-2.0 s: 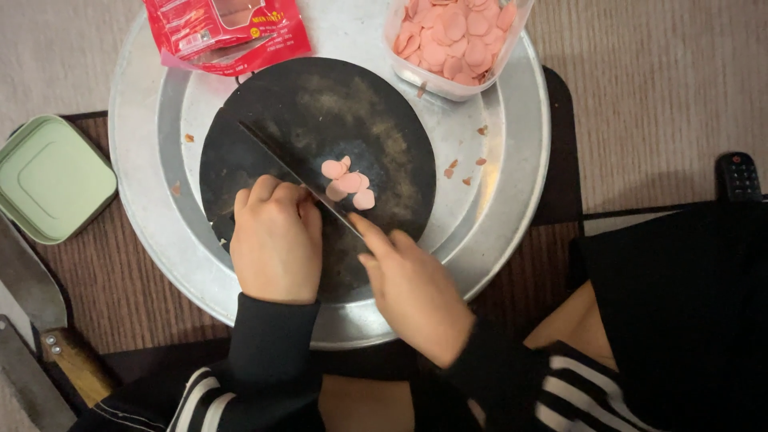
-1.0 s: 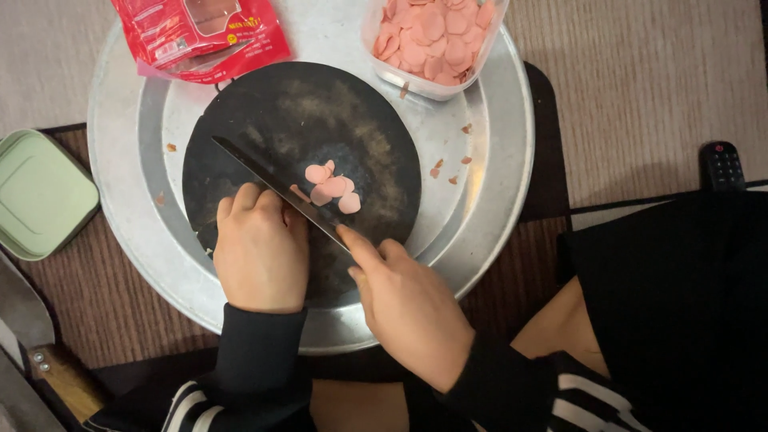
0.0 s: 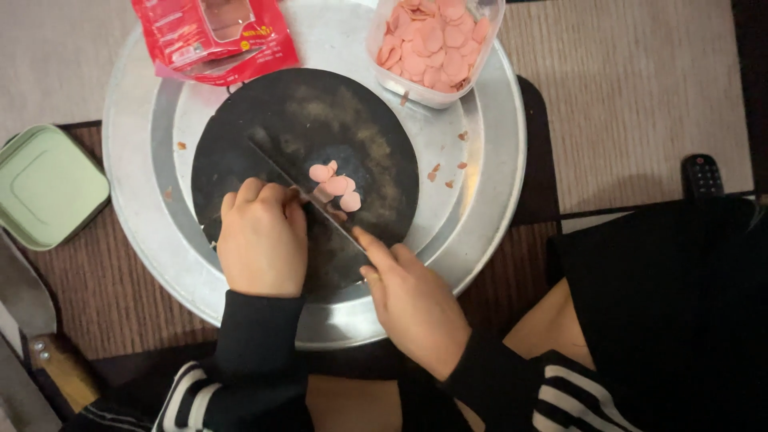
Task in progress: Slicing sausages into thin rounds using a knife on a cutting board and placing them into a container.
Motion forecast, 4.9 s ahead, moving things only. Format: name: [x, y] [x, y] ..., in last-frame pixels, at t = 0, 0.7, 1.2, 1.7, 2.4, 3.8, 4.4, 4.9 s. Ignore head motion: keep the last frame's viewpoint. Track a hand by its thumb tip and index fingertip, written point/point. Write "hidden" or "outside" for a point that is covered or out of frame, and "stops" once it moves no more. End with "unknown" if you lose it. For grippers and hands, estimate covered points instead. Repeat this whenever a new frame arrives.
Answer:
wooden-handled kitchen knife: [332, 222] [331, 288] [309, 262] [357, 267] [392, 183] [382, 196] stops
partly sliced sausage: [296, 196] [286, 174] stops
thin round sausage slice: [350, 202] [350, 202] [350, 202] [350, 202] [350, 202] [435, 19] hidden hidden
left hand: [288, 205]/[290, 201] [319, 260]/[302, 257] [420, 118]/[397, 127] [276, 269]/[278, 249] [223, 239]/[189, 237] [194, 249]/[172, 235] [187, 255]/[170, 241] [182, 254]/[166, 242]
right hand: [370, 274]/[361, 232] [387, 309]/[385, 283] [392, 313]/[399, 280] [385, 291]/[393, 255] [411, 216]/[415, 197] [442, 35]/[435, 17] [322, 203]/[330, 181] [355, 106]/[357, 92]

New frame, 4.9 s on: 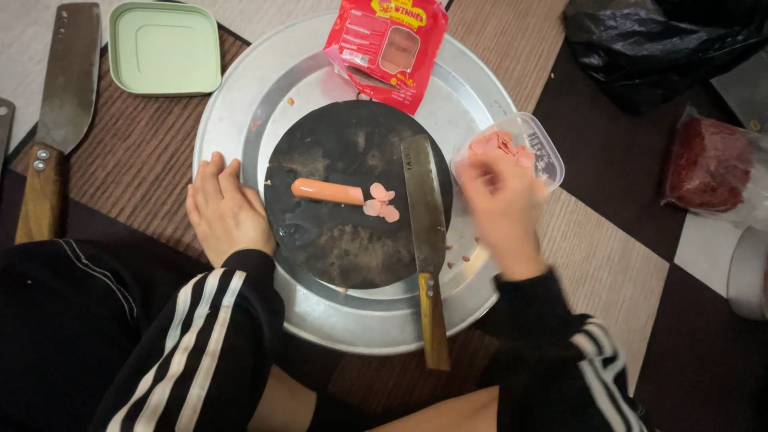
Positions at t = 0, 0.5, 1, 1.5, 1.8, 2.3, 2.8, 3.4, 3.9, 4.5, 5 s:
thin round sausage slice: [391, 214] [391, 214] [393, 214] [509, 162] hidden hidden hidden hidden hidden hidden hidden
thin round sausage slice: [378, 191] [378, 191] [378, 191] [378, 191] [378, 191] [406, 169] [532, 139] hidden hidden hidden hidden
small bunch of sausage slices: [373, 208] [373, 208] [373, 208] [373, 208] [373, 208] [373, 208] [373, 208] [378, 205] [412, 172] hidden hidden
right hand: [458, 174]/[463, 168] [429, 192]/[430, 186] [389, 220]/[400, 217] [502, 173]/[510, 157] [393, 201]/[397, 185] [413, 174]/[411, 173] [532, 151]/[538, 122] [373, 217]/[379, 191] [416, 173]/[418, 176] [417, 184]/[419, 181] [387, 213]/[385, 195]

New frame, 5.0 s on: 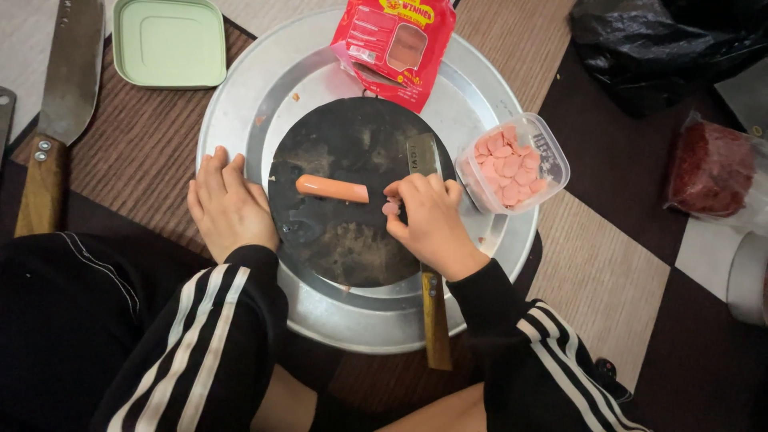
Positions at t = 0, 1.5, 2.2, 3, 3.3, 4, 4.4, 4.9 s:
wooden-handled kitchen knife: [422, 162] [422, 162] [438, 245] [513, 274] [499, 257] [561, 251] [546, 254] [581, 264]
partly sliced sausage: [332, 188] [332, 188] [332, 188] [363, 212] [332, 219] [340, 223] [344, 225] [352, 225]
thin round sausage slice: [391, 209] [529, 171] hidden hidden hidden hidden hidden hidden
small sausage scrap: [390, 199] [390, 199] [390, 199] [390, 199] hidden hidden hidden [462, 178]
left hand: [247, 179]/[243, 161] [251, 176]/[247, 158] [268, 226]/[254, 196] [400, 264]/[402, 258] [410, 243]/[412, 229] [415, 222]/[414, 215] [418, 238]/[408, 233] [496, 200]/[505, 192]
right hand: [390, 213]/[389, 195] [520, 175]/[513, 198] [427, 311]/[453, 276] [510, 337]/[514, 310] [526, 337]/[526, 298] [563, 330]/[580, 300] [561, 326]/[561, 297] [571, 327]/[584, 304]

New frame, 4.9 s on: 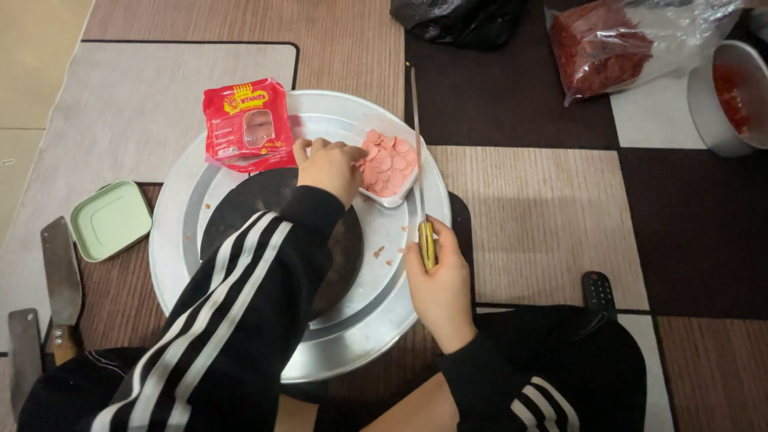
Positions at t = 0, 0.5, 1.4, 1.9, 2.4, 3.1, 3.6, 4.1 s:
wooden-handled kitchen knife: [421, 187] [381, 204] [294, 241] [298, 249] [301, 254] [291, 240] [281, 227] [289, 239]
partly sliced sausage: [257, 253] [264, 250] [277, 218] [281, 221] stops
left hand: [355, 171]/[361, 160] [269, 271]/[259, 240] [268, 227]/[266, 223] [269, 232]/[271, 223] [274, 227]/[273, 224] [275, 236]/[275, 227] [275, 235]/[278, 220] [277, 233]/[274, 226]
right hand: [413, 245]/[430, 219] [378, 254]/[383, 236] [307, 278]/[308, 247] [318, 286]/[317, 252] [319, 291]/[322, 261] [309, 270]/[311, 244] [301, 257]/[304, 232] [306, 275]/[308, 245]

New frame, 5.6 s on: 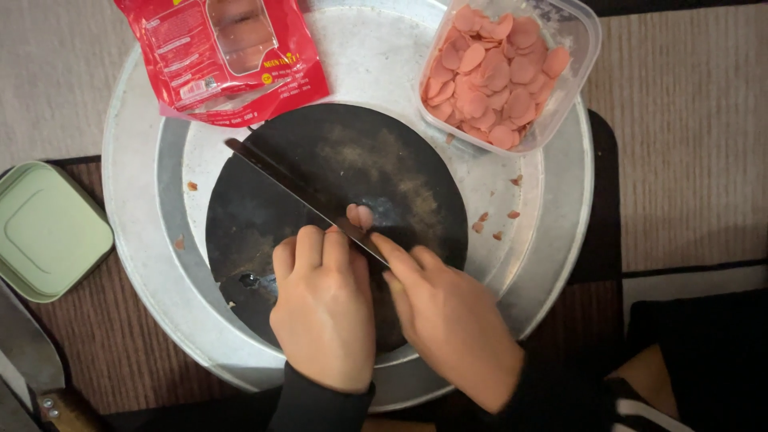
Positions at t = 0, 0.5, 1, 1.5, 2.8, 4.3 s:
wooden-handled kitchen knife: [336, 220] [376, 244] [383, 266] [367, 253] [364, 250] [326, 214]
right hand: [394, 285]/[381, 235] [425, 308]/[414, 260] [443, 344]/[431, 290] [428, 327]/[415, 273] [427, 328]/[410, 277] [386, 283]/[374, 234]

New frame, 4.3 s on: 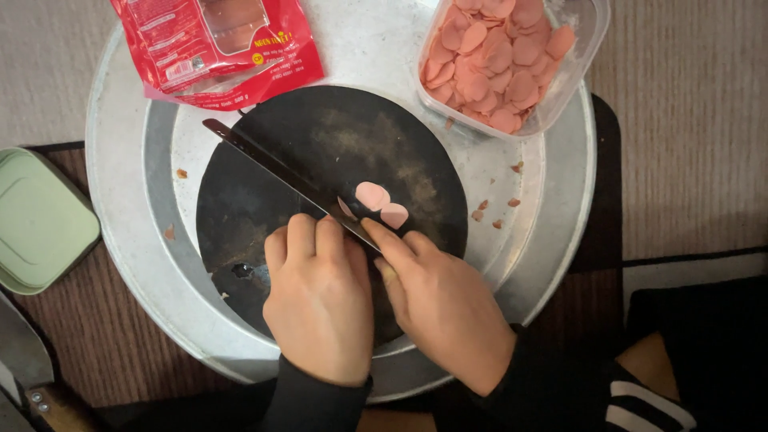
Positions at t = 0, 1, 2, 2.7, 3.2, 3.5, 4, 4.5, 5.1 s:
wooden-handled kitchen knife: [322, 202] [365, 244] [378, 232] [363, 246] [328, 213] [334, 217] [372, 254] [363, 247] [324, 213]
right hand: [384, 272]/[372, 222] [433, 321]/[417, 270] [430, 300]/[417, 250] [429, 321]/[413, 268] [396, 284]/[379, 231] [400, 289]/[384, 238] [441, 331]/[424, 277] [430, 325]/[414, 272] [392, 283]/[379, 233]

